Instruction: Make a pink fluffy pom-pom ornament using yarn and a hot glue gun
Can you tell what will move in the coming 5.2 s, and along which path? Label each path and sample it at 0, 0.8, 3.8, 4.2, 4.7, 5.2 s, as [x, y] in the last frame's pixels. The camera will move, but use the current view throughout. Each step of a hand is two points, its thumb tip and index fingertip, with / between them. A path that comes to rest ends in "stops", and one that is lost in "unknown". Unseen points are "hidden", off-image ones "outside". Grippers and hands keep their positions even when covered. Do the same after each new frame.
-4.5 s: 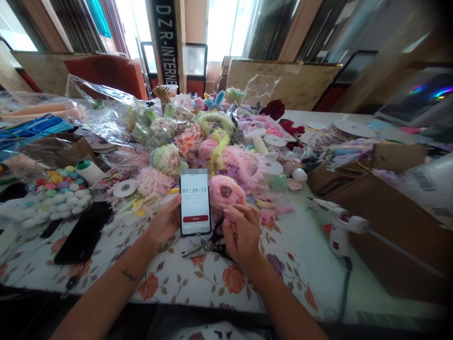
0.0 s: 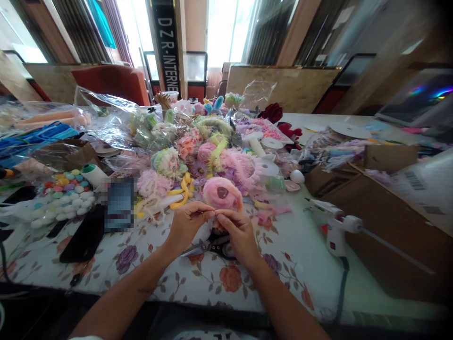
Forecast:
pink fluffy yarn ornament: [222, 195] [222, 195] [224, 196] [213, 199] stops
left hand: [216, 211]/[214, 213] [210, 252]/[212, 258] [204, 201]/[206, 189] [214, 219]/[202, 187] [211, 214]/[207, 187] unknown
right hand: [217, 214]/[214, 213] [230, 206]/[228, 208] [223, 210]/[234, 189] [214, 213]/[218, 199] stops

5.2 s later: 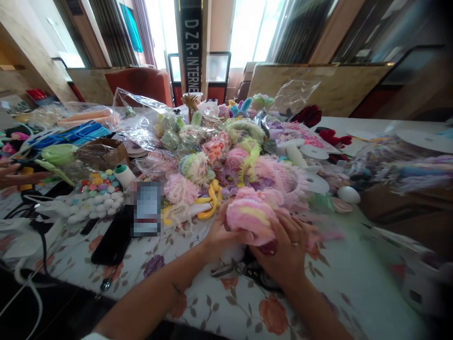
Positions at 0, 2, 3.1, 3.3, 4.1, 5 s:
pink fluffy yarn ornament: [252, 218] [254, 216] [242, 211] [241, 213] [249, 225] [238, 216]
right hand: [248, 232]/[265, 217] [249, 234]/[271, 215] [246, 228]/[273, 200] [231, 231]/[257, 195] [253, 248]/[274, 212] [247, 245]/[245, 224]

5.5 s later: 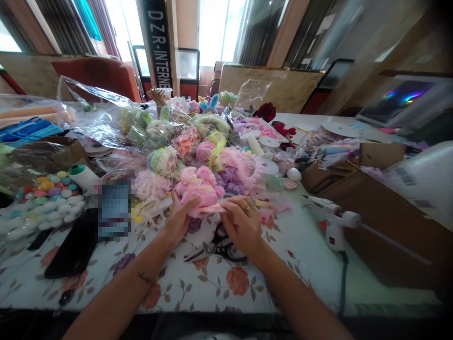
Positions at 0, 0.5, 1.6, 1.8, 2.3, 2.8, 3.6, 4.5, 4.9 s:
pink fluffy yarn ornament: [199, 192] [201, 193] [210, 196] [208, 195] [201, 192] [197, 192] [194, 187] stops
left hand: [200, 196]/[186, 180] [192, 189]/[192, 191] [215, 219]/[199, 185] [213, 220]/[199, 184] unknown
right hand: [221, 209]/[217, 209] [202, 240]/[199, 234] [212, 209]/[225, 206] [212, 208]/[223, 204] [203, 201]/[217, 201] [216, 192]/[216, 192] [204, 214]/[199, 209] [194, 220]/[186, 220] [245, 217]/[241, 213]

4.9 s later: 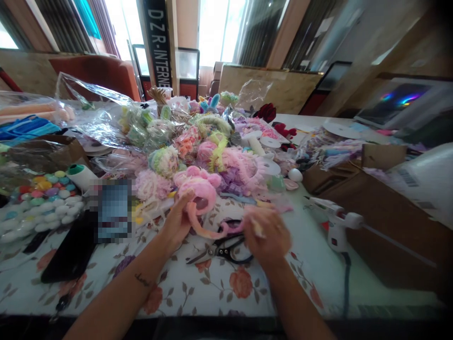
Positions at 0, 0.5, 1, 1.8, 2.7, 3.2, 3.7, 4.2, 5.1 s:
white hot glue gun: [337, 220] [343, 222] [333, 225] [236, 229] [235, 229] [240, 227] [234, 230] [235, 229] [240, 225]
right hand: [249, 219]/[246, 215] [338, 235]/[349, 237] [300, 227]/[295, 233] [222, 236]/[220, 248] [221, 236]/[224, 253] [224, 234]/[225, 253] [221, 236]/[226, 259] [221, 236]/[227, 261] [224, 233]/[225, 250]

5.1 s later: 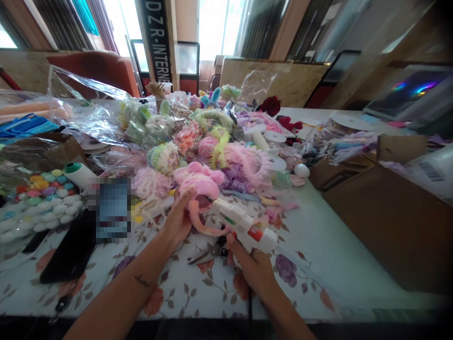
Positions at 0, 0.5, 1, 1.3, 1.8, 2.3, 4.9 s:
pink fluffy yarn ornament: [198, 184] [197, 184] [197, 184] [196, 184] [196, 184] [196, 184] [175, 179]
white hot glue gun: [244, 225] [243, 225] [244, 225] [245, 225] [244, 225] [243, 226] [359, 223]
left hand: [194, 187]/[191, 184] [193, 186]/[191, 185] [192, 186]/[191, 186] [192, 185]/[192, 185] [192, 185]/[193, 184] [191, 184]/[191, 185] [183, 184]/[159, 177]
right hand: [227, 233]/[228, 250] [227, 233]/[229, 251] [227, 234]/[229, 252] [228, 233]/[229, 251] [228, 232]/[229, 249] [226, 234]/[228, 253] [190, 203]/[203, 201]

